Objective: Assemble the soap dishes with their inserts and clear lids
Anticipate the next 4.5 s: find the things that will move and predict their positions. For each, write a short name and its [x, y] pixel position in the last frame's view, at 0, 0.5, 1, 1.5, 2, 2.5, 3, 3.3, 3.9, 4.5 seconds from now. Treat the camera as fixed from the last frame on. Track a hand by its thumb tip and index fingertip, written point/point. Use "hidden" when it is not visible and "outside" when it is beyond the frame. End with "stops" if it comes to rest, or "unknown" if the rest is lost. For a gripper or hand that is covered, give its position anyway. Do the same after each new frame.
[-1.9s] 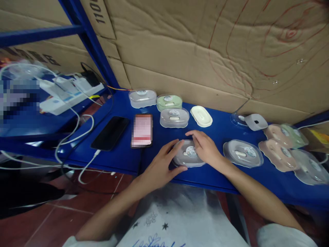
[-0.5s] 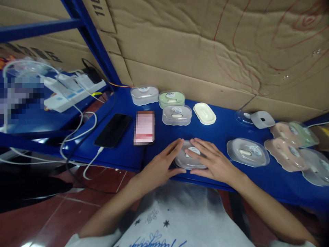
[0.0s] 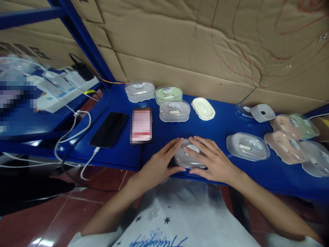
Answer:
gray soap dish: [189, 154] [190, 154] [184, 97] [205, 102] stops
gray soap dish: [263, 113] [263, 113] [263, 113] [265, 109] [240, 107] [195, 128] [196, 130] [197, 132] [197, 134] [196, 135]
cream soap dish insert: [203, 108] [203, 108] [208, 114] [206, 131] [196, 132] hidden hidden hidden hidden hidden
clear lid: [245, 110] [245, 110] [245, 110] [245, 110] [245, 110] [245, 110] [245, 110] [245, 110] [216, 126] [197, 132]
clear lid: [192, 150] [193, 150] [185, 92] [206, 99] stops
left hand: [185, 169]/[184, 138] [187, 168]/[186, 139] [182, 107]/[177, 82] [197, 112]/[210, 108] [191, 146]/[193, 138] [186, 145]/[195, 118] [187, 145]/[193, 130] [190, 145]/[195, 132] [191, 148]/[196, 121] [191, 148]/[198, 122]
right hand: [190, 172]/[183, 150] [193, 175]/[185, 154] [205, 131]/[204, 124] [257, 115]/[248, 109] [241, 114]/[241, 109] [198, 142]/[192, 129] [201, 141]/[191, 137] [211, 136]/[202, 128] [218, 140]/[212, 120] [208, 149]/[202, 126]

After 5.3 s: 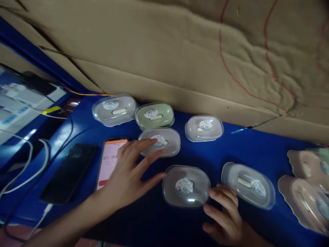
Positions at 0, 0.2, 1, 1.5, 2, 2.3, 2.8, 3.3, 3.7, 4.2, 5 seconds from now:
gray soap dish: [204, 128] [204, 128] [204, 128] [204, 128] [204, 128] [204, 128] [202, 128] [203, 134] [208, 131] [229, 131] [229, 131]
gray soap dish: [186, 187] [186, 187] [186, 187] [186, 187] [186, 187] [186, 187] [186, 187] [186, 187] [186, 187] [202, 191] [200, 183]
clear lid: [185, 185] [185, 185] [185, 185] [185, 185] [188, 182] [193, 175] [201, 172] stops
gray soap dish: [160, 143] [160, 143] [160, 143] [160, 143] [169, 147] [169, 147] [164, 145] [165, 145] [177, 150] [197, 131] [197, 131]
gray soap dish: [248, 185] [248, 185] [248, 185] [248, 185] [248, 185] [248, 185] [248, 185] [248, 185] [248, 185] [245, 175] [238, 176]
clear lid: [205, 126] [205, 126] [205, 126] [205, 126] [205, 126] [205, 126] [205, 124] [266, 149] stops
cream soap dish insert: hidden hidden hidden hidden hidden hidden hidden hidden [182, 166] [181, 152] [181, 152]
clear lid: [159, 141] [159, 141] [159, 141] [159, 141] [167, 144] [168, 143] [161, 137] [176, 121] stops
left hand: [160, 169]/[164, 154] [160, 172]/[167, 158] [157, 162]/[169, 150] [159, 167]/[170, 153] [168, 163]/[171, 148] [167, 162]/[170, 146] [166, 164]/[166, 158] [161, 163]/[168, 154] [166, 161]/[172, 152] [180, 209]/[195, 199] [200, 204]/[205, 195]
right hand: [203, 229]/[199, 213] [197, 203]/[189, 198] unknown

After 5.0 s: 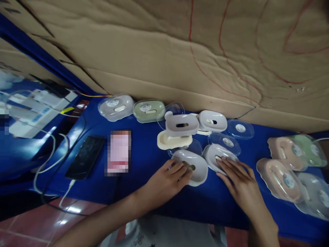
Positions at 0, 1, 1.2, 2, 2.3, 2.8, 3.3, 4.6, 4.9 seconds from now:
gray soap dish: [191, 167] [183, 160] stops
cream soap dish insert: hidden [191, 170] [192, 173] [190, 190] stops
pink soap dish: [280, 180] [272, 182] [270, 183] [184, 166] [185, 155] [222, 123] stops
green soap dish: [149, 110] [149, 110] [149, 110] [149, 110] [149, 110] [149, 110] [152, 112] [176, 136] [187, 124]
left hand: [186, 179]/[192, 172] [176, 182]/[186, 177] [183, 193]/[195, 186] [185, 193]/[167, 149] [192, 188]/[171, 139] [192, 153]/[186, 127] [149, 123]/[148, 101] [173, 154]/[176, 135] [144, 124]/[144, 106]

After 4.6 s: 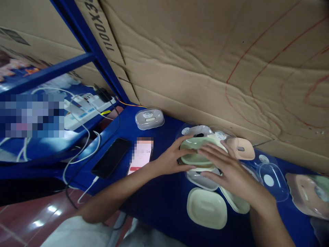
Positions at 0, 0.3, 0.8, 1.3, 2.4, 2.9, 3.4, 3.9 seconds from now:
green soap dish: [199, 152] [211, 144] [230, 152] [260, 159] stops
gray soap dish: [150, 119] [150, 119] [158, 123] [197, 155] [168, 125] [171, 125] [167, 127] [167, 127]
gray soap dish: outside outside outside outside outside [276, 234] [217, 217] [197, 196]
left hand: [195, 170]/[200, 152] [172, 137]/[176, 122] [158, 132]/[155, 115] [192, 171]/[197, 141] [172, 136]/[168, 124] [176, 136]/[175, 123] outside/[212, 188] [200, 219]/[181, 165]
right hand: [205, 167]/[199, 149] [217, 161]/[210, 148] [228, 153]/[223, 140] [213, 166]/[206, 148] [224, 152]/[217, 138] unknown

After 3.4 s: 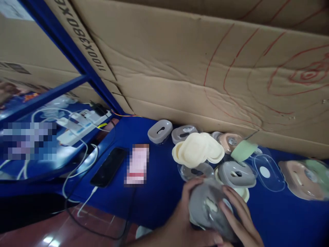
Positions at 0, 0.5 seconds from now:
gray soap dish: [211, 208] [185, 193]
left hand: outside/[203, 181] [190, 208]/[173, 163]

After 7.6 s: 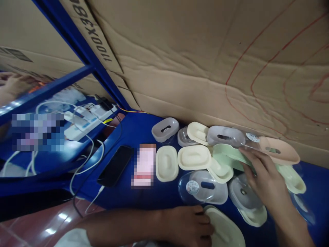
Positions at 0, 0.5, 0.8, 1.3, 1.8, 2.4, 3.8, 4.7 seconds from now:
cream soap dish insert: [224, 228] [224, 226] [224, 226] [226, 236] [217, 238] [187, 225] [184, 214] [182, 213]
gray soap dish: [246, 193] [246, 193] [246, 193] [246, 193] [246, 193] [246, 193] outside outside
green soap dish: [230, 156] [224, 166] [223, 166] [243, 162] [240, 176] stops
left hand: [207, 245]/[203, 241] [206, 244]/[203, 240] [205, 246]/[204, 241] [210, 246]/[207, 239] outside/[207, 232] [186, 246]/[181, 246] [187, 225]/[189, 210] [181, 223]/[185, 212]
right hand: [244, 163]/[243, 147] [228, 166]/[228, 148] [226, 166]/[226, 152] [246, 163]/[255, 145] [264, 193]/[263, 174] outside/[218, 239] [245, 238]/[250, 226] outside/[268, 240]

